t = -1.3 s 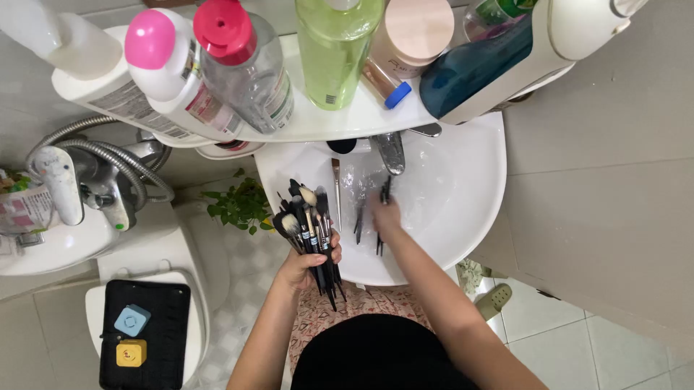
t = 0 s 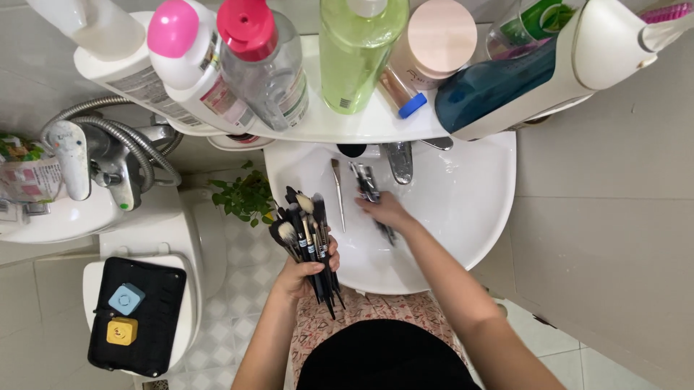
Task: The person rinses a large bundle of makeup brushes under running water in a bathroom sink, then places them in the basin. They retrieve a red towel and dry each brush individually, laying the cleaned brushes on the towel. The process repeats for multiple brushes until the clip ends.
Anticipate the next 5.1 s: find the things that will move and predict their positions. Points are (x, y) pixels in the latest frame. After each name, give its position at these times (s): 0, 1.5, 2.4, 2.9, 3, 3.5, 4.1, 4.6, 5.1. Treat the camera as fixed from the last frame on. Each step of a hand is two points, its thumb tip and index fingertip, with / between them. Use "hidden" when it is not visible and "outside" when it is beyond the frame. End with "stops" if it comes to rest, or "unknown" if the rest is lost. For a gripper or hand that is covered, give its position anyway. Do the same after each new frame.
large bundle of makeup brushes: (310, 245) (307, 247) (303, 252) (301, 248) (301, 248) (312, 233) (356, 229) (336, 224) (314, 215)
small bunch of thin makeup brushes: (373, 202) (400, 210) (389, 209) (398, 216) (405, 226) (420, 232) (444, 219) (449, 239) (358, 220)
left hand: (322, 267)/(328, 227) (319, 271)/(325, 233) (318, 278)/(319, 237) (316, 273)/(319, 242) (315, 272)/(320, 238) (325, 259)/(331, 233) (358, 258)/(360, 207) (340, 252)/(339, 210) (323, 240)/(320, 216)
right hand: (357, 200)/(359, 195) (398, 212)/(397, 205) (396, 211)/(385, 202) (389, 223)/(399, 217) (397, 233)/(405, 228) (420, 235)/(422, 232) (414, 220)/(419, 227) (428, 223)/(423, 231) (338, 212)/(344, 224)

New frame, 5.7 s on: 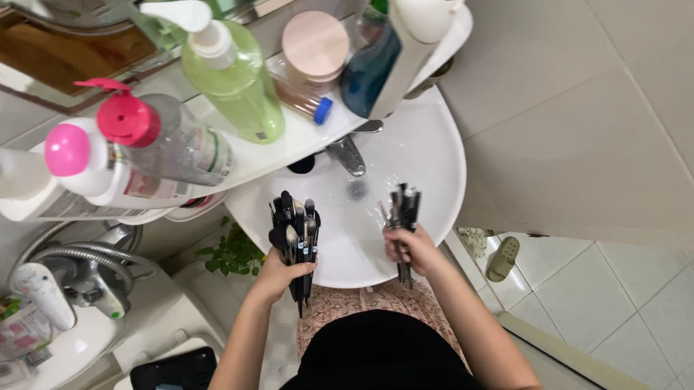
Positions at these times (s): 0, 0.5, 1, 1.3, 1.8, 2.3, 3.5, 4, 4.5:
large bundle of makeup brushes: (296, 245) (332, 245) (299, 269) (292, 271) (289, 281) (287, 285) (293, 290) (294, 287) (303, 275)
small bunch of thin makeup brushes: (403, 230) (426, 214) (428, 209) (427, 206) (381, 176) (381, 170) (369, 226) (385, 198) (398, 228)
left hand: (313, 265)/(306, 243) (350, 262)/(337, 242) (322, 280)/(314, 265) (315, 280)/(306, 265) (312, 291)/(296, 274) (310, 294)/(294, 277) (314, 301)/(300, 281) (314, 298)/(298, 276) (323, 288)/(311, 269)
right hand: (386, 234)/(389, 238) (426, 222)/(427, 216) (418, 222)/(436, 223) (417, 216)/(433, 217) (375, 187)/(375, 178) (370, 178)/(366, 164) (352, 227)/(351, 234) (378, 186)/(375, 191) (379, 226)/(388, 231)

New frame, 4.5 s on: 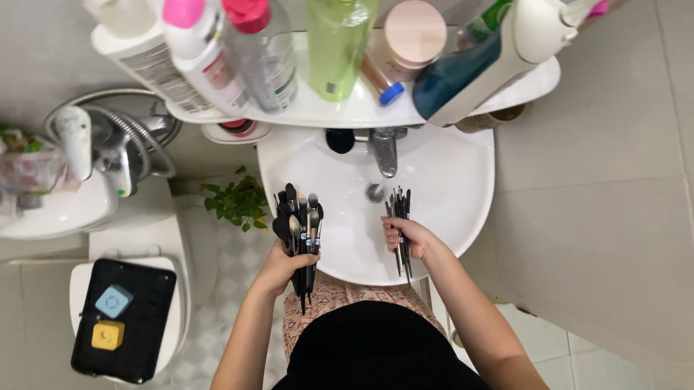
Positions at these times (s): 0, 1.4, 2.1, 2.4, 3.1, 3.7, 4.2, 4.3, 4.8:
small bunch of thin makeup brushes: (401, 227) (403, 191) (398, 203) (387, 204) (393, 206) (387, 206) (379, 203) (375, 204) (366, 196)
right hand: (384, 219)/(391, 227) (401, 177)/(401, 183) (387, 193)/(384, 197) (377, 196)/(377, 200) (381, 194)/(382, 198) (377, 201)/(380, 203) (370, 196)/(372, 202) (368, 193)/(374, 199) (358, 190)/(365, 191)

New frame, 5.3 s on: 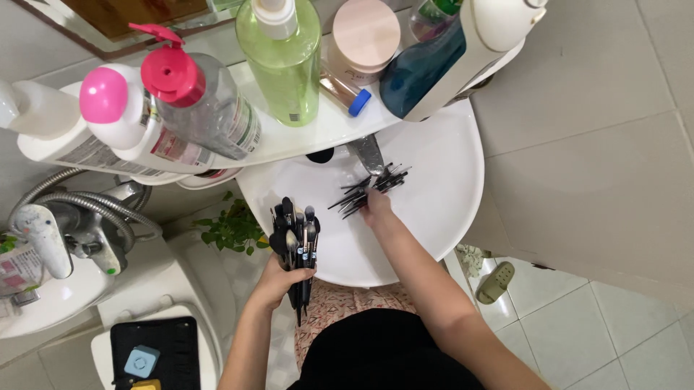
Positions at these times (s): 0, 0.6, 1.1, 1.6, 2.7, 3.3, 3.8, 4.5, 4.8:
large bundle of makeup brushes: (296, 251) (292, 265) (337, 220) (370, 191) (368, 205) (368, 205) (368, 205) (366, 192) (370, 203)
left hand: (311, 270)/(304, 246) (310, 289)/(297, 259) (351, 245)/(341, 216) (398, 207)/(384, 161) (372, 235)/(369, 213) (316, 273)/(318, 258) (356, 233)/(354, 222) (392, 210)/(404, 190) (382, 221)/(403, 204)
right hand: (366, 187)/(366, 184) (358, 164)/(364, 178) (433, 204)/(412, 197) (490, 235)/(466, 227) (411, 213)/(399, 210) (383, 180)/(373, 182) (431, 192)/(405, 187) (469, 221)/(439, 219) (446, 217)/(424, 216)

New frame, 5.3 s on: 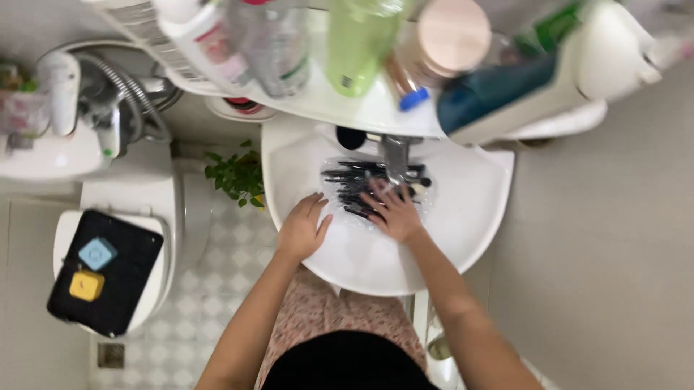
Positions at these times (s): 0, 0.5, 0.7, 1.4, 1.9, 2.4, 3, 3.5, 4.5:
large bundle of makeup brushes: (371, 195) (377, 197) (378, 199) (371, 214) (366, 213) (366, 212) (361, 215) (368, 207) (376, 216)
small bunch of thin makeup brushes: (367, 172) (367, 172) (367, 172) (367, 181) (355, 180) (359, 177) (359, 177) (374, 174) (383, 192)
left hand: (328, 216)/(322, 199) (335, 217)/(329, 204) (337, 217)/(329, 205) (334, 216)/(324, 204) (334, 216)/(326, 205) (334, 216)/(325, 204) (331, 215)/(322, 204) (375, 195)/(363, 164) (390, 202)/(409, 182)
right hand: (369, 218)/(362, 193) (377, 212)/(369, 190) (373, 223)/(364, 200) (397, 212)/(393, 201) (383, 203)/(388, 174) (370, 209)/(370, 181) (376, 208)/(373, 185) (442, 223)/(441, 200) (469, 246)/(462, 234)

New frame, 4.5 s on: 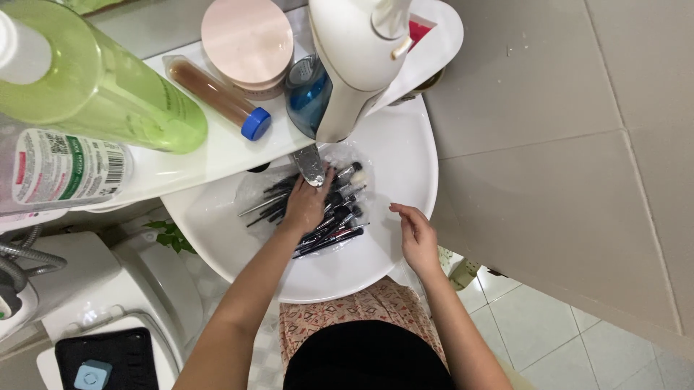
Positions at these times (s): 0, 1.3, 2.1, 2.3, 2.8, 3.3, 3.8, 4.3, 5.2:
large bundle of makeup brushes: (320, 212) (314, 194) (304, 192) (309, 194) (315, 190) (330, 191) (319, 202) (324, 187) (329, 191)
small bunch of thin makeup brushes: (304, 193) (301, 178) (293, 177) (295, 177) (305, 176) (321, 184) (312, 191) (312, 179) (317, 174)
left hand: (322, 196)/(332, 170) (341, 202)/(353, 176) (322, 194)/(319, 168) (334, 210)/(328, 175) (311, 184)/(301, 172) (337, 211)/(337, 188) (328, 194)/(304, 171) (333, 219)/(340, 185) (278, 208)/(272, 194)
right hand: (403, 216)/(393, 206) (409, 219)/(398, 209) (403, 224)/(390, 215) (393, 221)/(380, 213) (387, 224)/(375, 216) (364, 186)/(346, 186) (345, 236)/(342, 219) (376, 208)/(371, 202) (322, 215)/(300, 196)

